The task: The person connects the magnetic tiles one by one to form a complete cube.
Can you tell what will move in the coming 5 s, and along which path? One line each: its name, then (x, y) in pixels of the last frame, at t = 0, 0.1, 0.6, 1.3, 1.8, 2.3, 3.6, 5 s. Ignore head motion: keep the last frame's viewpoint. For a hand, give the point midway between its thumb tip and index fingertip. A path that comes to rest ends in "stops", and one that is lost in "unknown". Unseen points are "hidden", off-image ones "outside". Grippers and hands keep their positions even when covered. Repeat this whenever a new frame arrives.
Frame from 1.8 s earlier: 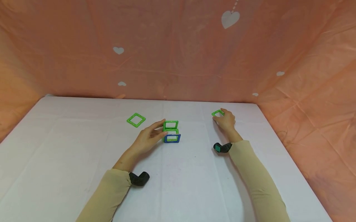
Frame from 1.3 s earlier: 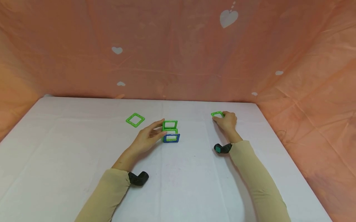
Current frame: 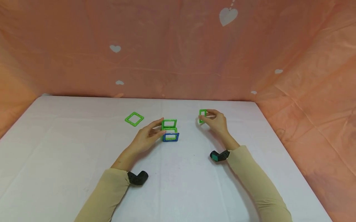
green square magnetic tile: (203, 117) (202, 117) (192, 120) (187, 123) (184, 126) (181, 128) (178, 130) (178, 130)
right hand: (201, 113) (200, 113) (191, 117) (186, 121) (182, 124) (180, 126) (176, 127) (175, 127)

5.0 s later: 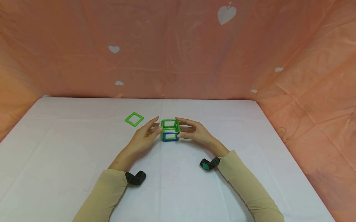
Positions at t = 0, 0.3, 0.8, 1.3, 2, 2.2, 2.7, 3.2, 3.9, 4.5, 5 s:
green square magnetic tile: (134, 119) (134, 119) (134, 119) (134, 119) (135, 119) (134, 120) (138, 117) (146, 116) (159, 120) (168, 123) (170, 124)
left hand: (158, 123) (155, 123) (143, 120) (135, 121) (129, 121) (130, 121) (134, 119) (142, 118) (154, 121) (163, 123) (166, 124)

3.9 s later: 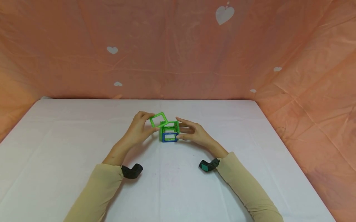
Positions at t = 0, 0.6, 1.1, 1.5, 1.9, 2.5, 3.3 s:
green square magnetic tile: (159, 120) (167, 123) (169, 125) stops
left hand: (153, 122) (162, 124) (165, 125) (165, 125) (163, 123) (159, 121) (160, 122)
right hand: (175, 128) (174, 129) (174, 128) (175, 129) (174, 128) (175, 119) (168, 122)

